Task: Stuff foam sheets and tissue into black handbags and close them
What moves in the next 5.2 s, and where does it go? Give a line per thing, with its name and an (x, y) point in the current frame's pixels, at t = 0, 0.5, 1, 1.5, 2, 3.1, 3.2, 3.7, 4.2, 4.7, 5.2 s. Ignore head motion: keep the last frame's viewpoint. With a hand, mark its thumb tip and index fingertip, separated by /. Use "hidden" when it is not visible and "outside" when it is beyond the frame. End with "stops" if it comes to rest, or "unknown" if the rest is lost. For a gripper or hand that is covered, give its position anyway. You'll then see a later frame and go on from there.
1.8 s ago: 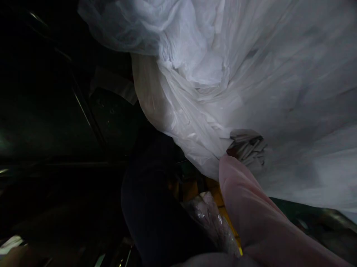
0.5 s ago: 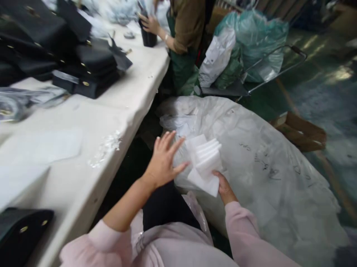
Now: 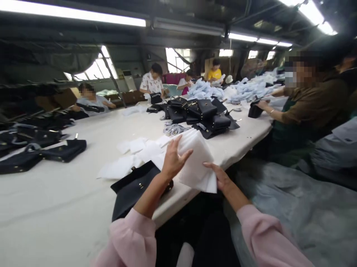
stack of white foam sheets: (195, 161) (148, 146) stops
black handbag with gold clasp: (137, 191) (137, 191) (145, 192) (134, 213) (130, 223) (123, 229) (122, 220) (133, 213) (139, 211) (133, 204) (134, 208)
white foam sheet: hidden hidden hidden hidden hidden hidden hidden hidden (152, 153) (147, 148) (111, 203)
left hand: (191, 152)/(183, 137) (98, 199)/(92, 191) (142, 184)/(138, 181) (133, 205)/(126, 199) (122, 209)/(123, 211) unknown

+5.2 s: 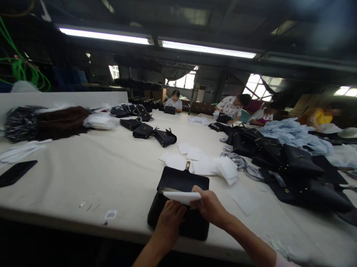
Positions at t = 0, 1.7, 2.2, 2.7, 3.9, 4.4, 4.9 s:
white foam sheet: (181, 197) (171, 207) hidden hidden hidden hidden hidden
left hand: (180, 216)/(187, 212) (168, 218)/(175, 218) (169, 217)/(172, 219) (171, 212)/(172, 215) (189, 212)/(190, 215) (200, 220)/(200, 214) unknown
right hand: (194, 202)/(193, 198) (176, 219)/(174, 221) unknown

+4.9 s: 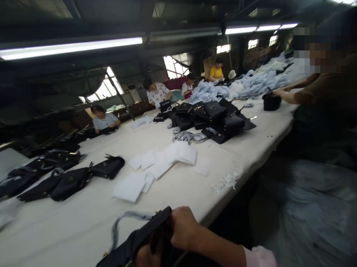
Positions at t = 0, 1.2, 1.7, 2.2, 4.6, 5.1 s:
black handbag with gold clasp: (142, 245) (158, 222) (157, 228) outside (159, 122) hidden
right hand: (173, 234)/(169, 228) (172, 237)/(173, 231) (172, 245)/(168, 235) (178, 248)/(176, 245) (157, 133)/(158, 130) (125, 164)/(125, 159)

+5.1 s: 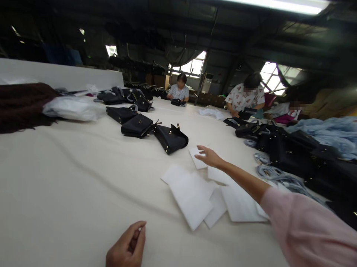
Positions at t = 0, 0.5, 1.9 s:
right hand: (197, 157)/(198, 149) (187, 123)/(188, 126) unknown

